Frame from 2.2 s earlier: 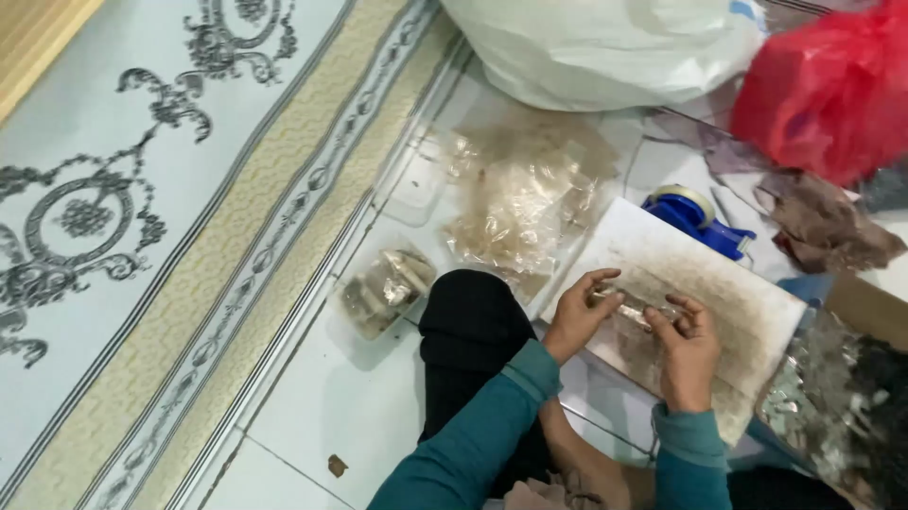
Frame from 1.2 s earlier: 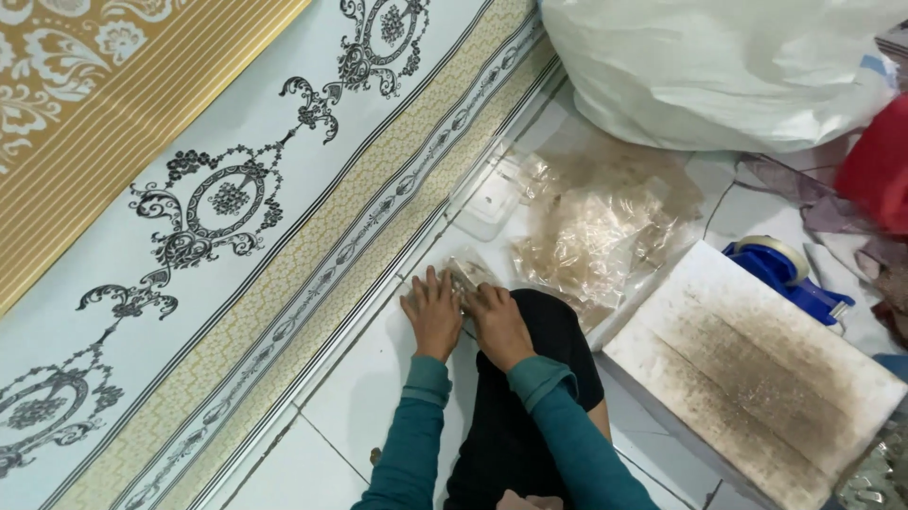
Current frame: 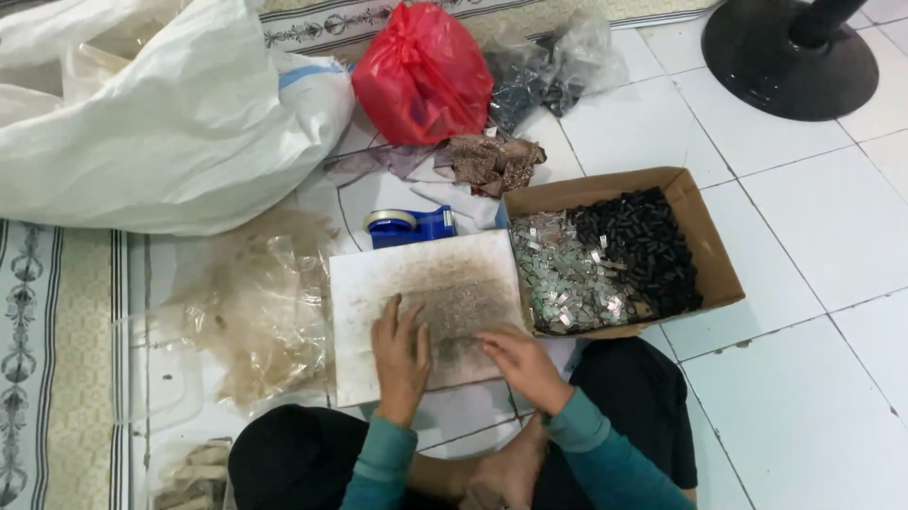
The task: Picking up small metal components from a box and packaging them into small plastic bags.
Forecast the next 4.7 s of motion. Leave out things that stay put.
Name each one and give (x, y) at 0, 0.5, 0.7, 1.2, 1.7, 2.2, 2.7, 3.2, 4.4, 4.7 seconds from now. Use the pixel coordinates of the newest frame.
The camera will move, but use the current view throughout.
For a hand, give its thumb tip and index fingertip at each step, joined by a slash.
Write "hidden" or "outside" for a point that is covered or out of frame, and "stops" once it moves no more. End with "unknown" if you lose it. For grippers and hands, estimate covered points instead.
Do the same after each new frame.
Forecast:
brown patterned rag: (494, 163) (494, 163) (501, 172) (448, 205) (437, 320) (445, 387) (482, 395) (481, 412) (463, 172) (462, 172)
left hand: (424, 330)/(419, 304) (488, 325)/(493, 312) (480, 336)/(487, 328) (413, 316)/(436, 296) (426, 365)/(479, 348) (466, 396)/(478, 348) (457, 400)/(493, 393) (462, 396)/(482, 404) (462, 174)/(440, 149) (504, 316)/(502, 304)
right hand: (486, 349)/(474, 335) (493, 201)/(499, 195) (492, 209)/(510, 196) (520, 271)/(493, 246) (458, 362)/(445, 316) (479, 363)/(471, 334) (515, 391)/(506, 357) (461, 369)/(450, 345) (610, 301)/(604, 289) (552, 311)/(553, 293)

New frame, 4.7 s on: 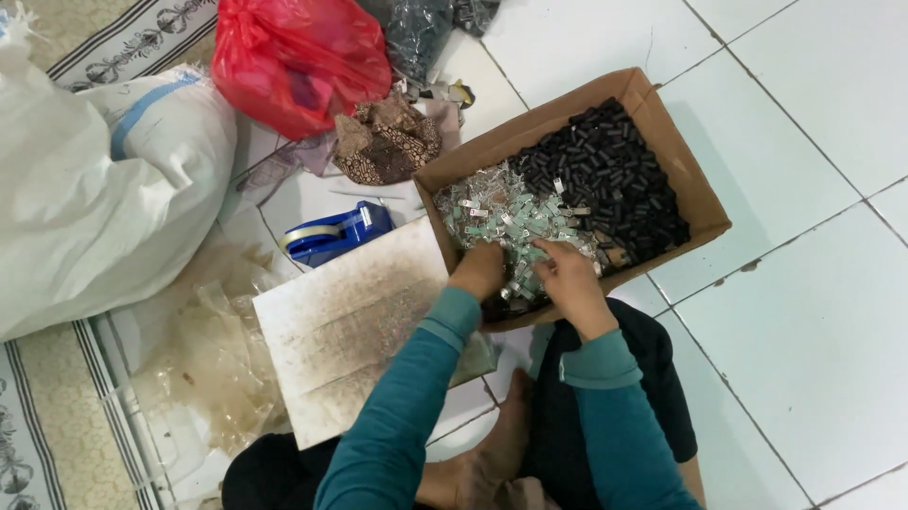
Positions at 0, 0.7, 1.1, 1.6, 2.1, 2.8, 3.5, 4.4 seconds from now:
bunch of small metal components: hidden hidden (513, 254) (514, 246) (519, 253) (438, 286) (338, 342) (374, 335)
left hand: (497, 267)/(494, 252) (504, 275)/(510, 272) (505, 262)/(509, 233) (511, 263)/(507, 228) (508, 259)/(503, 233) (418, 290)/(418, 274) (311, 332)/(317, 315) (361, 320)/(366, 302)
right hand: (532, 264)/(531, 242) (532, 275)/(526, 267) (531, 251)/(520, 237) (534, 255)/(526, 225) (541, 253)/(534, 228) (465, 290)/(449, 259) (366, 313)/(334, 303) (417, 273)/(403, 250)

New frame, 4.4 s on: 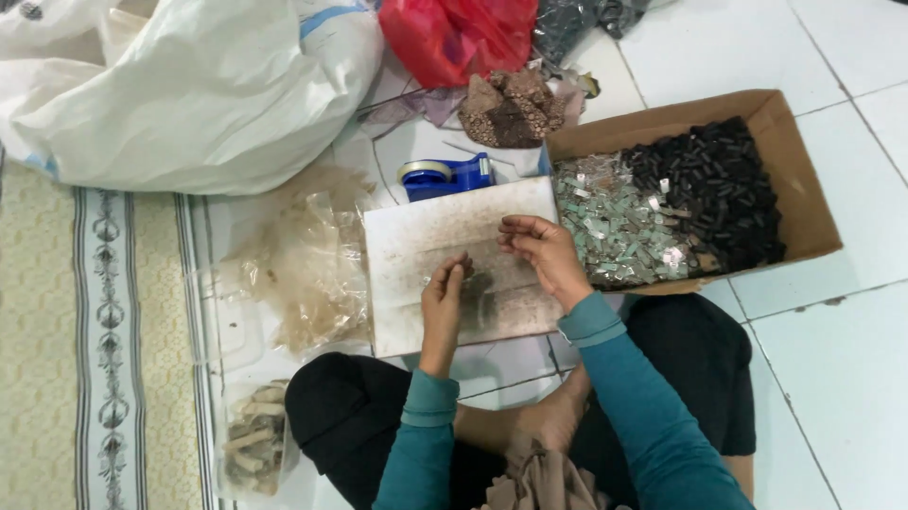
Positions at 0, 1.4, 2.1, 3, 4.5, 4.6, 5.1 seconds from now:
bunch of small metal components: hidden (617, 243) (619, 239) (501, 266) hidden hidden hidden
left hand: (458, 267)/(463, 254) (611, 240)/(615, 225) (614, 236)/(613, 222) (495, 260)/(493, 244) (610, 250)/(619, 244) stops
right hand: (513, 242)/(507, 218) (634, 245)/(637, 232) (634, 237)/(633, 224) (512, 258)/(508, 249) (623, 259)/(622, 254) (629, 253)/(626, 252) (631, 250)/(625, 242)

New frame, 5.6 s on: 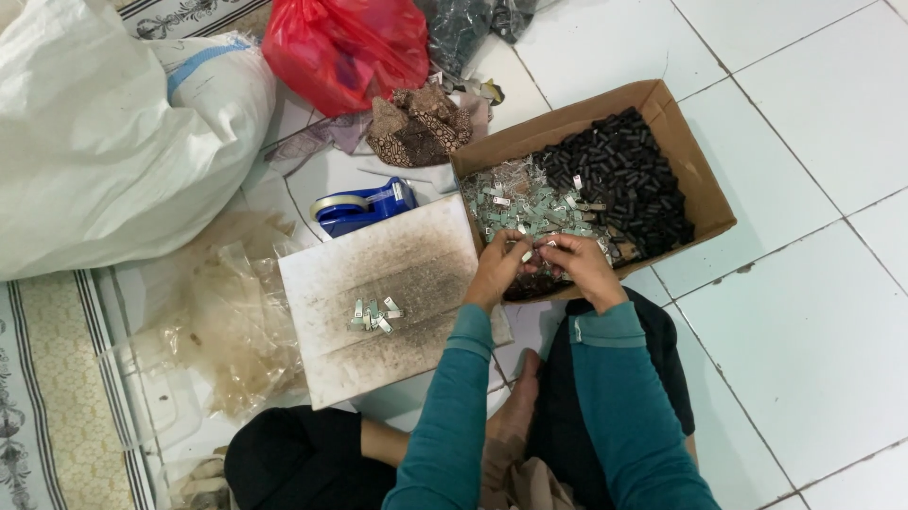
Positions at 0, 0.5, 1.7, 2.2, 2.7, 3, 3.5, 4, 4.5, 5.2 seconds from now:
bunch of small metal components: hidden hidden hidden hidden (539, 256) (538, 250) (539, 247) (535, 246) (439, 280) hidden
left hand: (530, 239)/(525, 238) (525, 245)/(525, 249) (412, 280)/(407, 250) (522, 273)/(522, 275) (522, 257)/(532, 239) (526, 250)/(532, 231) (527, 247)/(528, 226) (525, 249)/(526, 227) (433, 289)/(436, 270) (258, 389)/(258, 370)
right hand: (540, 252)/(537, 244) (540, 241)/(535, 236) (479, 250)/(466, 236) (552, 266)/(550, 267) (550, 255)/(548, 251) (550, 245)/(551, 242) (553, 233)/(551, 234) (542, 238)/(542, 239) (449, 277)/(449, 273) (314, 353)/(306, 348)

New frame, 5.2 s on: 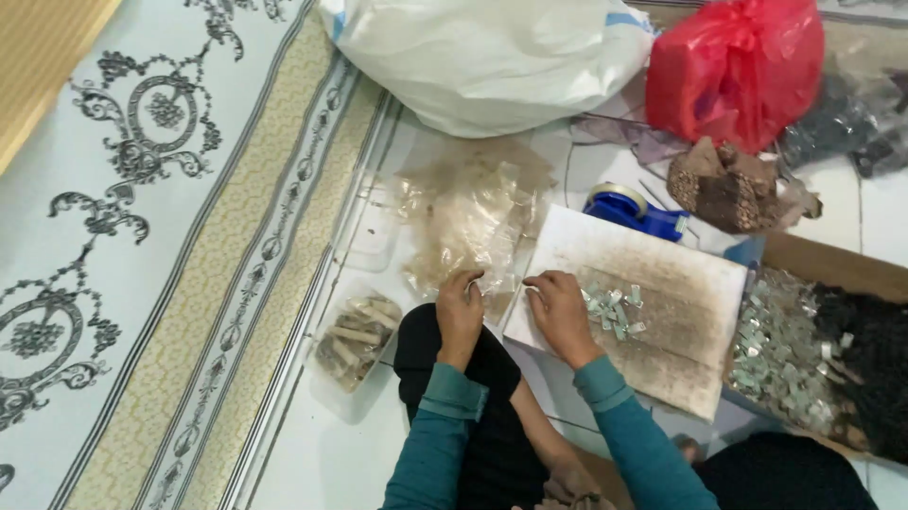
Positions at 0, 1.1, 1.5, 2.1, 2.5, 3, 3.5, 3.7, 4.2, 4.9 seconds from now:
small clear plastic bag: (472, 255) (541, 336) (590, 365) (598, 353) (603, 321) (606, 314) (604, 313) (608, 315) (609, 316) (561, 283)
left hand: (475, 285)/(485, 272) (488, 285)/(498, 268) (559, 360)/(584, 350) (616, 337)/(592, 294) (575, 319)/(582, 285) (589, 292)/(608, 270) (585, 293)/(606, 280) (592, 295)/(614, 282) (593, 294)/(612, 274) (542, 264)/(559, 229)
right hand: (530, 292)/(524, 283) (588, 405)/(576, 367) (666, 349)/(645, 320) (592, 351)/(599, 343) (626, 314)/(635, 315) (612, 329)/(628, 309) (658, 317)/(659, 314) (659, 313)/(658, 307) (642, 290)/(637, 279) (576, 326)/(583, 310)

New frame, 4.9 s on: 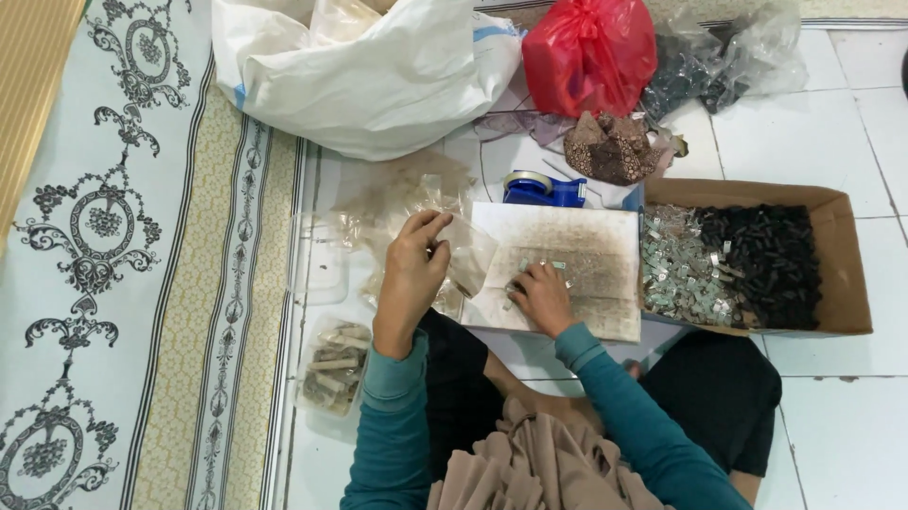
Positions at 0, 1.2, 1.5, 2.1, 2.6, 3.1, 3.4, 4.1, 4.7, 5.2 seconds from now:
small clear plastic bag: (465, 258) (470, 267) (485, 280) (517, 276) (528, 276) (493, 282) (502, 279) (500, 281) (482, 275) (490, 278)
single small metal component: hidden hidden hidden hidden hidden hidden (513, 352) (513, 352) (520, 298) (524, 262)
left hand: (446, 246)/(452, 214) (445, 263)/(455, 228) (466, 268)/(477, 236) (505, 262)/(513, 241) (511, 264)/(517, 242) (481, 263)/(493, 238) (498, 252)/(505, 228) (482, 267)/(490, 237) (460, 267)/(467, 235) (473, 271)/(479, 239)
right hand: (512, 295)/(515, 280) (513, 296)/(505, 283) (514, 304)/(517, 296) (549, 272)/(553, 266) (535, 252)/(534, 242) (540, 280)/(542, 268) (565, 263)/(565, 258) (544, 298)/(535, 290) (530, 361)/(523, 355) (527, 264)/(525, 256)

